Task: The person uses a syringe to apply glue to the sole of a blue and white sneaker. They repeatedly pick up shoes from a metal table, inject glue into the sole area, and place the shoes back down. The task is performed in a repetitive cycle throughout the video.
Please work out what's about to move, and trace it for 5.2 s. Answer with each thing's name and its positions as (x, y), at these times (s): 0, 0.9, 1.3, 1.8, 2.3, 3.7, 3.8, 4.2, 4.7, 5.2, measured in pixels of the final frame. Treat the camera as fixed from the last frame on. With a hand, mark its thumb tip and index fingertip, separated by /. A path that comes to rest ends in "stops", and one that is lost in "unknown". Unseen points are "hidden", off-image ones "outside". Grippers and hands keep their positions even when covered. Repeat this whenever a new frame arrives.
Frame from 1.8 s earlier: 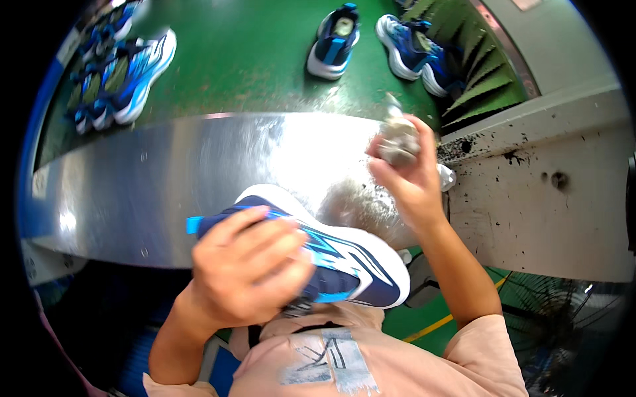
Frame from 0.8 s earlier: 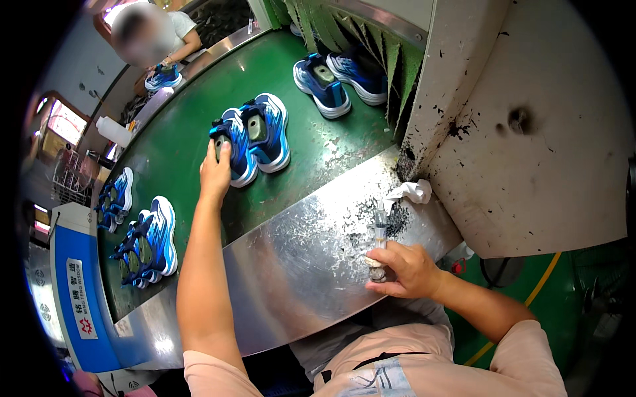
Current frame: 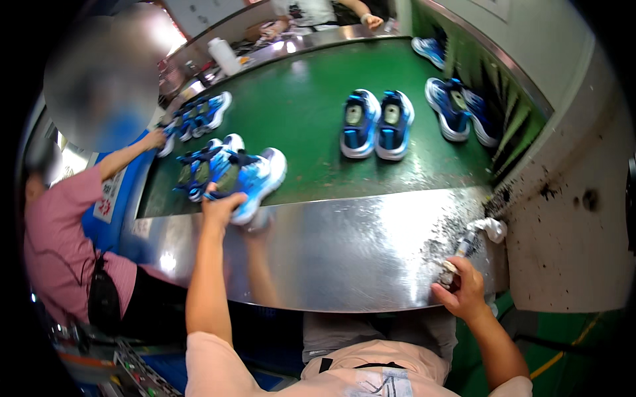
glue syringe with cloth-wrapped plunger: (456, 261) (461, 278) (445, 279) (369, 261) (262, 268) (374, 329) (378, 330) (410, 315) (413, 308) (427, 301)
blue and white sneaker: (253, 185) (309, 257) (309, 284) (313, 300) (308, 299) (313, 305) (313, 305) (321, 302) (331, 288) (361, 294)
left hand: (242, 199)/(228, 185) (301, 276)/(314, 243) (304, 318)/(314, 296) (324, 336)/(331, 329) (331, 345)/(334, 333) (321, 337)/(327, 330) (321, 337)/(326, 330) (321, 332)/(322, 315) (326, 312)/(327, 277) (361, 281)/(358, 249)
right hand: (432, 287)/(449, 261) (456, 296)/(459, 272) (438, 291)/(449, 266) (417, 248)/(368, 253) (263, 218)/(257, 260) (419, 337)/(380, 324) (427, 337)/(384, 325) (466, 309)/(407, 315) (458, 314)/(403, 307) (466, 317)/(414, 297)

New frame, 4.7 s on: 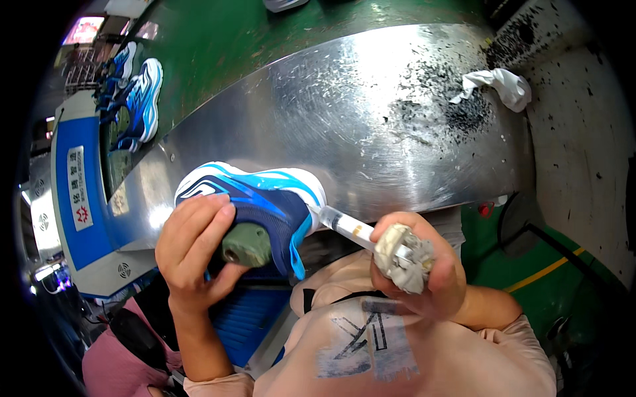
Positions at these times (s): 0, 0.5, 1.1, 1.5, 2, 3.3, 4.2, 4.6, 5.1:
glue syringe with cloth-wrapped plunger: (373, 239) (396, 230) (347, 291) (324, 163) (203, 252) (391, 269) (361, 254) (442, 152) (445, 127)
blue and white sneaker: (256, 210) (298, 215) (297, 225) (251, 235) (239, 246) (257, 224) (249, 181) (228, 0) outside
left hand: (249, 252)/(228, 204) (274, 200)/(252, 147) (261, 165)/(238, 136) (279, 277)/(273, 244) (267, 288)/(261, 291) (245, 259)/(214, 239) (220, 194)/(217, 142) (229, 17)/outside (231, 88)/(210, 72)
right hand: (458, 264)/(362, 228) (474, 278)/(378, 211) (356, 351)/(350, 269) (377, 115)/(310, 153) (140, 225)/(227, 232) (483, 331)/(391, 246) (369, 326)/(356, 253) (422, 186)/(438, 137) (415, 172)/(436, 124)

